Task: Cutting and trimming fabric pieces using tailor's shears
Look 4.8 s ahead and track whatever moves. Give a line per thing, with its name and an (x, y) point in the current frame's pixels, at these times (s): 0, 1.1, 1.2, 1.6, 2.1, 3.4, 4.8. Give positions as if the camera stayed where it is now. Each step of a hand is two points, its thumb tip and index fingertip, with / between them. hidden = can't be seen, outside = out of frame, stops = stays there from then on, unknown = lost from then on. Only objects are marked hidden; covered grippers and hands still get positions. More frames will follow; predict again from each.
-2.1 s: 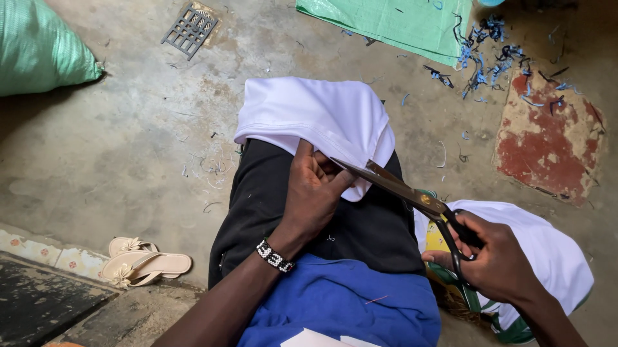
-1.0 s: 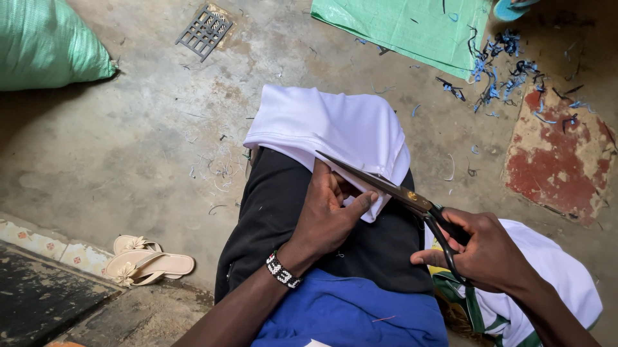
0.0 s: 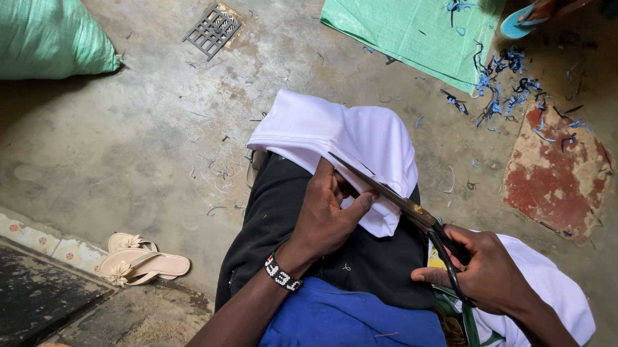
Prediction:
black-handled tailor's shears: (416, 210) (423, 213) (423, 219) (411, 208) (412, 211) (404, 199) (392, 189)
left hand: (377, 194)/(360, 160) (359, 174)/(356, 173) (361, 180)/(352, 167) (370, 190)/(352, 161) (348, 172)/(342, 159) (342, 171)/(332, 162) (350, 173)/(332, 153)
right hand: (412, 274)/(460, 264) (424, 268)/(468, 265) (421, 279)/(471, 271) (410, 271)/(462, 259) (406, 273)/(450, 263) (400, 268)/(436, 250) (390, 252)/(437, 238)

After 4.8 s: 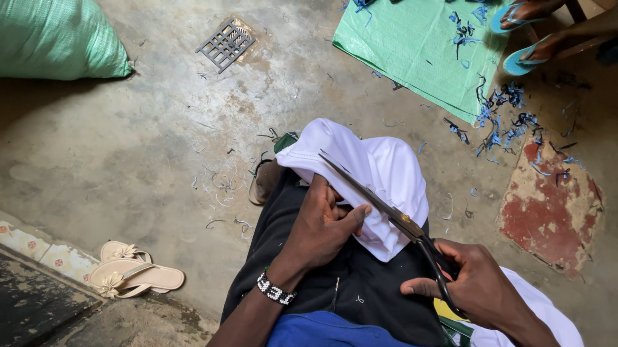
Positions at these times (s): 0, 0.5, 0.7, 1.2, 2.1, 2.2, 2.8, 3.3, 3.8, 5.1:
black-handled tailor's shears: (405, 222) (410, 230) (406, 225) (404, 223) (437, 147) (452, 147) (518, 211) (474, 234) (331, 126) (362, 92)
white shirt with green sleeves: (365, 172) (364, 170) (364, 169) (363, 169) (395, 186) (402, 197) (432, 213) (405, 207) (423, 194) (413, 202)
left hand: (368, 207)/(351, 184) (357, 199)/(347, 182) (354, 204)/(344, 184) (360, 205)/(353, 185) (430, 272)/(450, 213) (425, 280)/(460, 245) (348, 150)/(351, 152) (270, 163)/(286, 162) (304, 175)/(320, 164) (172, 124)/(169, 122)
right hand: (401, 286)/(448, 275) (405, 299)/(449, 285) (400, 291)/(447, 278) (399, 291)/(443, 277) (446, 185)/(419, 195) (461, 201)/(440, 197) (491, 269)/(491, 251) (460, 295)/(499, 289) (350, 170)/(367, 167) (359, 146)/(363, 144)

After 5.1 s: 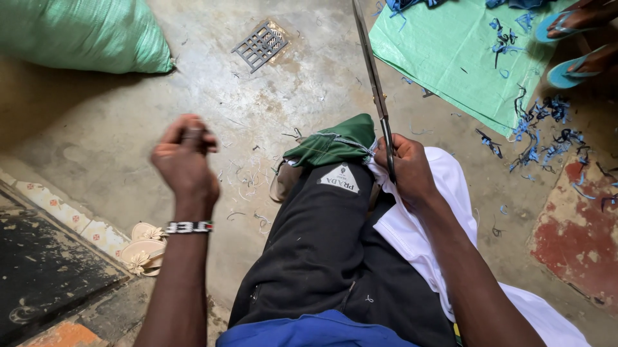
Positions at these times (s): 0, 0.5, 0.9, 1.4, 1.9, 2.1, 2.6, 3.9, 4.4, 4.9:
black-handled tailor's shears: (380, 101) (380, 109) (380, 111) (383, 106) (390, 112) (409, 114) (380, 136) (395, 211) (416, 208) (441, 222)
white shirt with green sleeves: (425, 214) (410, 227) (394, 225) (390, 228) (381, 252) (402, 255) (407, 271) (383, 306) (376, 293) (384, 286)
left hand: (200, 121)/(198, 119) outside outside (269, 163)/(253, 118) (345, 168)/(335, 175) (344, 150)/(344, 168) (322, 214)/(307, 171) (318, 200)/(318, 206) (308, 193)/(310, 193) (325, 207)/(322, 211)
right hand: (374, 154)/(379, 152) (376, 161)/(382, 160) (375, 162)/(383, 163) (373, 157)/(380, 156) (375, 169)/(385, 164) (382, 178)/(394, 172) (375, 185)/(392, 185) (442, 251)/(457, 243) (442, 255)/(474, 253) (459, 272)/(498, 279)

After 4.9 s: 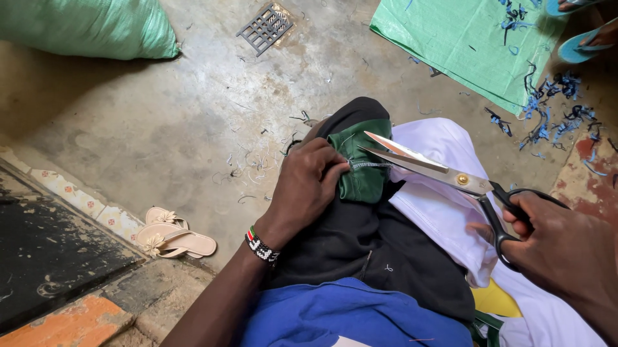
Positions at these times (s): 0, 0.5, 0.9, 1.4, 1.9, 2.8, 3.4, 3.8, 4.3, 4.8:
black-handled tailor's shears: (462, 179) (457, 184) (458, 190) (451, 187) (440, 197) (446, 155) (361, 125) (385, 94) (414, 70) (410, 73)
white shirt with green sleeves: (430, 196) (431, 208) (432, 211) (430, 210) (432, 187) (432, 166) (432, 166) (437, 134) (453, 132) (476, 130)
left hand: (347, 163)/(344, 167) (350, 168)/(349, 169) (335, 156)/(334, 163) (334, 158)/(334, 162) (329, 155)/(329, 162) (329, 118)/(329, 116) (269, 130)/(252, 116) (346, 140)/(368, 105) (363, 143)/(364, 125) (364, 132)/(364, 132)
right hand: (480, 226)/(521, 231) (479, 230)/(517, 234) (493, 238)/(513, 231) (470, 236)/(511, 234) (469, 237)/(494, 228) (445, 210)/(482, 216) (352, 193)/(390, 190) (366, 163)/(379, 154) (382, 126)/(402, 125) (378, 128)/(398, 128)

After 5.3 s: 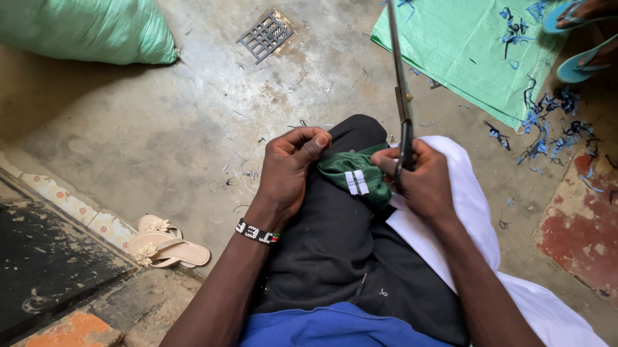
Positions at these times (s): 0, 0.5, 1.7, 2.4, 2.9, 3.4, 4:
black-handled tailor's shears: (403, 98) (446, 183) (442, 193) (446, 189) (445, 187) (457, 195) (446, 177)
white shirt with green sleeves: (462, 198) (416, 207) (420, 214) (421, 210) (420, 208) (423, 210) (427, 207)
left hand: (328, 135)/(330, 134) (347, 168)/(349, 153) (331, 157)/(333, 165) (326, 154)/(329, 164) (322, 154)/(324, 164) (329, 161)/(331, 164) (296, 152)/(292, 119)
right hand: (372, 158)/(387, 157) (451, 239)/(494, 237) (459, 246)/(503, 243) (501, 237)/(507, 227) (518, 233)/(514, 226) (488, 235)/(528, 242) (462, 228)/(496, 230)

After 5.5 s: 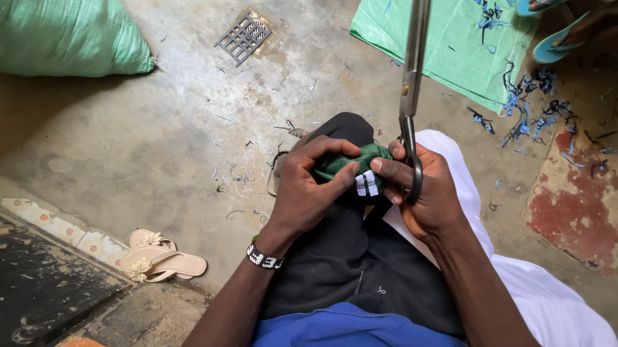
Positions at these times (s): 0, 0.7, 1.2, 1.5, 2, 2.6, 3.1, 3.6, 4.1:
black-handled tailor's shears: (409, 92) (400, 101) (398, 96) (404, 128) (444, 188) (439, 184) (416, 164) (397, 92) (439, 133)
white shirt with green sleeves: (462, 198) (458, 195) (458, 193) (409, 204) (420, 207) (420, 208) (419, 197) (463, 198) (423, 191)
left hand: (357, 166)/(357, 149) (340, 152)/(342, 154) (333, 149)/(345, 159) (330, 149)/(333, 153) (324, 145)/(328, 150) (324, 147)/(327, 152) (296, 135)/(298, 139) (340, 169)/(350, 181) (360, 129)/(360, 140)
right hand: (372, 163)/(394, 159) (368, 170)/(386, 168) (366, 162)/(387, 159) (401, 191)/(427, 177) (465, 240)/(510, 239) (472, 234)/(501, 230) (434, 216)/(470, 212) (360, 169)/(386, 162) (420, 191)/(432, 188)

